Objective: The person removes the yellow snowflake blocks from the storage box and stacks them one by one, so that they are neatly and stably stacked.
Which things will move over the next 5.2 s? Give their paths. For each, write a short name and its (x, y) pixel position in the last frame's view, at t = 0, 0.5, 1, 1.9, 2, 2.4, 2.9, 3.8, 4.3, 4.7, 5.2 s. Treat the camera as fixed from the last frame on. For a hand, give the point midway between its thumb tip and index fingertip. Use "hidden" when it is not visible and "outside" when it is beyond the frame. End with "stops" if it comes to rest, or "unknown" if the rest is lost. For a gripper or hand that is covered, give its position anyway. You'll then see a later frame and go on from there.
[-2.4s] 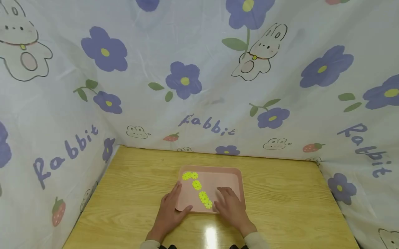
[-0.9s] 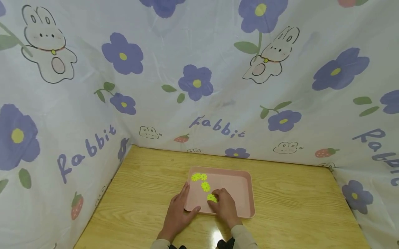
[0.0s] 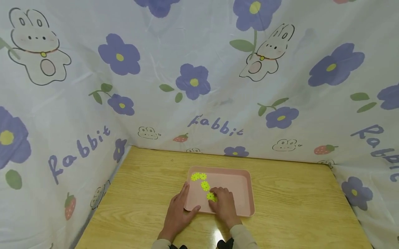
yellow snowflake block: (210, 196) (210, 196) (210, 195) (248, 187) (254, 188) (266, 195) (269, 199) stops
right hand: (204, 195) (204, 194) (205, 193) (241, 186) (246, 186) (257, 193) (262, 198) (262, 198) (263, 198) (259, 186) (222, 188)

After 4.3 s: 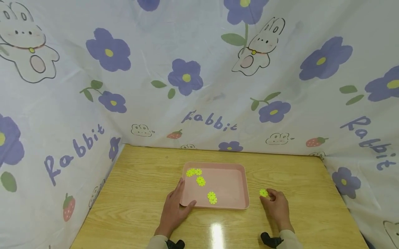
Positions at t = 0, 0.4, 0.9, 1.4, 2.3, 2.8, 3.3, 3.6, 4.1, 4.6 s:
yellow snowflake block: (212, 196) (212, 196) (212, 196) (211, 195) (212, 195) (212, 195) (216, 190) (225, 185) (251, 181) (269, 189)
right hand: (257, 192) (254, 180) (217, 183) (205, 194) (205, 194) (205, 195) (209, 190) (217, 185) (243, 180) (260, 188)

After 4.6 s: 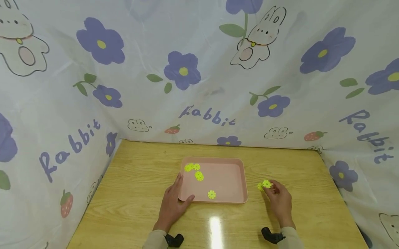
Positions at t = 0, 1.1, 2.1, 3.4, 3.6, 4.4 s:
right hand: (259, 183) (254, 185) (254, 186) (205, 193) stops

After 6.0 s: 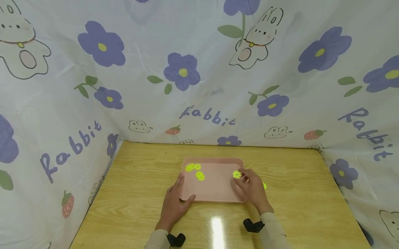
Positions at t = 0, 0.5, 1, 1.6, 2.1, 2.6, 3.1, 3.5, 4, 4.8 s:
yellow snowflake block: (237, 174) (266, 179) (264, 185) stops
right hand: (229, 175) (258, 178) (257, 183) (256, 184) (256, 184) (256, 184) (252, 177) (219, 164) (194, 177) (199, 173)

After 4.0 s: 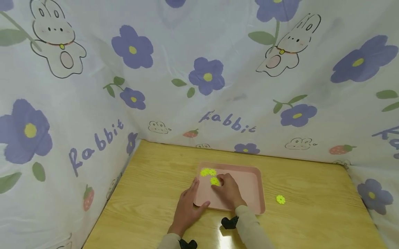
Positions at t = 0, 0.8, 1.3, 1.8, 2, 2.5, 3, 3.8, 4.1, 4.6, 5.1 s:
yellow snowflake block: (214, 181) (222, 179) (255, 182) (287, 194) (287, 197) (282, 197) stops
right hand: (209, 182) (215, 179) (247, 181) (278, 192) (278, 194) (274, 194) (273, 195) (276, 192) (266, 181) (226, 174) (211, 181)

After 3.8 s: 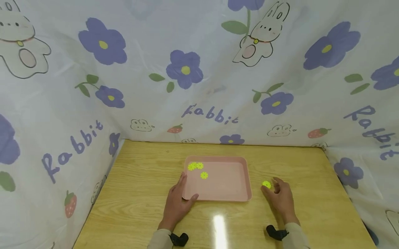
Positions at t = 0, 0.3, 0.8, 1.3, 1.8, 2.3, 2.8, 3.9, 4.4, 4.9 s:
yellow snowflake block: (204, 175) (204, 175) (204, 175) (204, 176) (203, 178) (204, 180) (209, 179) (248, 178) (267, 182) (268, 183)
right hand: (261, 180) (251, 170) (213, 167) (198, 175) (197, 177) (197, 180) (202, 180) (240, 178) (259, 181) (261, 182)

